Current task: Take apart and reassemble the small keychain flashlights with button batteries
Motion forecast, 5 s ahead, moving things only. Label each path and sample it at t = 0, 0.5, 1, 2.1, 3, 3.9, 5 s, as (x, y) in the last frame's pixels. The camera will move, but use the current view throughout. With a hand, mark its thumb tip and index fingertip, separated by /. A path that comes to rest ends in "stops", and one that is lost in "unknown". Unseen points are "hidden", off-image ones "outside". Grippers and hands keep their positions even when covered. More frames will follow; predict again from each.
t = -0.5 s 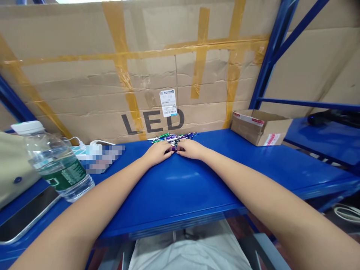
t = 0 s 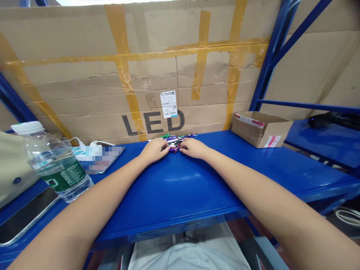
left hand: (169, 147)/(167, 149) (157, 149)/(156, 150) (172, 140)/(171, 140) (170, 132)/(170, 134) (167, 149)/(167, 145) (170, 144)/(167, 139) (174, 141)/(165, 131)
right hand: (180, 149)/(182, 151) (180, 151)/(180, 152) (182, 145)/(181, 147) (177, 136)/(176, 138) (178, 145)/(178, 145) (181, 141)/(181, 141) (176, 141)/(182, 133)

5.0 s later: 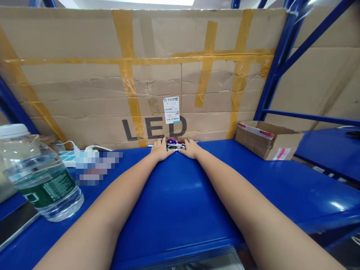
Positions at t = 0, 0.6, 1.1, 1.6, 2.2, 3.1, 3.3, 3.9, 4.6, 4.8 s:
bunch of colorful keychain flashlights: (175, 144) (176, 145) (176, 145) (176, 145) (177, 146) (169, 148) stops
left hand: (176, 149)/(166, 138) (175, 151)/(168, 139) (174, 152)/(171, 140) (175, 152)/(173, 149) (174, 149)/(175, 146) (174, 161)/(172, 166) (172, 158)/(171, 169) (175, 162)/(173, 162) (172, 159)/(176, 156) (172, 159)/(176, 156)
right hand: (178, 149)/(184, 141) (178, 150)/(182, 141) (182, 152)/(180, 142) (182, 151)/(182, 148) (181, 150)/(181, 148) (177, 161)/(183, 164) (176, 161)/(181, 162) (177, 158)/(181, 165) (177, 162)/(180, 165) (178, 162)/(183, 166)

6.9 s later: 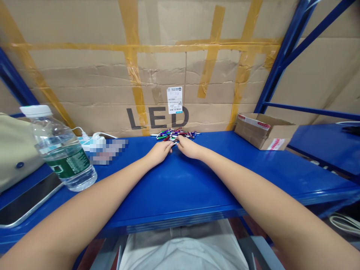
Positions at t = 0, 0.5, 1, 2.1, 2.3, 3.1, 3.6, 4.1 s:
left hand: (173, 143)/(172, 150) (171, 138)/(171, 147) (175, 143)/(178, 145) (175, 147)/(178, 144) (175, 145)/(177, 143) (174, 143)/(172, 147) (175, 145)/(172, 146) (176, 150)/(176, 150)

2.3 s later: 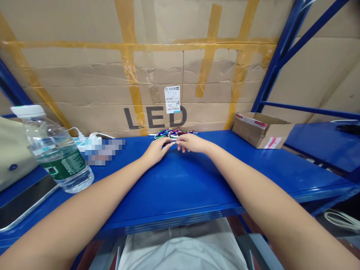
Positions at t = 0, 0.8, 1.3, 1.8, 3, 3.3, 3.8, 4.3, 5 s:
blue keychain flashlight: (170, 143) (170, 142) (169, 144) (169, 149) (161, 146) hidden hidden hidden hidden
left hand: (173, 145)/(175, 143) (172, 143)/(170, 146) (173, 145)/(170, 145) (174, 150)/(174, 150) (161, 146)/(165, 141) (163, 146)/(162, 141) (170, 148)/(172, 147) (163, 146)/(164, 147) (161, 149)/(160, 149)
right hand: (176, 143)/(178, 148) (178, 142)/(178, 147) (178, 143)/(178, 148) (179, 148)/(180, 152) (183, 146)/(182, 150) (179, 149)/(179, 152) (175, 147)/(174, 147) (185, 136)/(185, 137) (188, 137)/(187, 140)

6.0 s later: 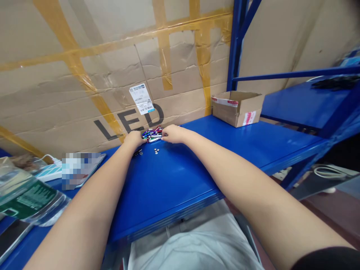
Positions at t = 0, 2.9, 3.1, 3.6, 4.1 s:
red keychain flashlight: hidden (156, 127) (148, 132) (149, 139) (147, 138)
right hand: (164, 138)/(165, 140) (154, 129)/(154, 129) (150, 130)/(150, 130) (151, 141)/(154, 140) (151, 140)/(155, 141)

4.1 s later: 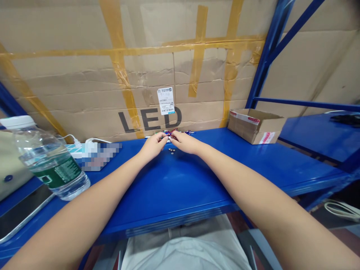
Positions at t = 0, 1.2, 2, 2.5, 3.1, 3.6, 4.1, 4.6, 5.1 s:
red keychain flashlight: (166, 137) (162, 138) (162, 137) (160, 138) (160, 139) (160, 141) (158, 139) (156, 139) (160, 143)
left hand: (168, 138)/(168, 140) (166, 139)/(167, 134) (170, 138)/(170, 138) (168, 139)/(170, 138) (164, 139)/(165, 141) (164, 141)/(161, 143) (165, 138)/(160, 143) (162, 137)/(159, 142) (165, 144)/(167, 140)
right hand: (170, 139)/(173, 142) (171, 138)/(176, 142) (170, 140)/(177, 142) (170, 139)/(177, 142) (170, 140)/(171, 142) (170, 139)/(172, 142) (169, 140)/(172, 144) (187, 133)/(190, 136) (181, 137)/(183, 139)

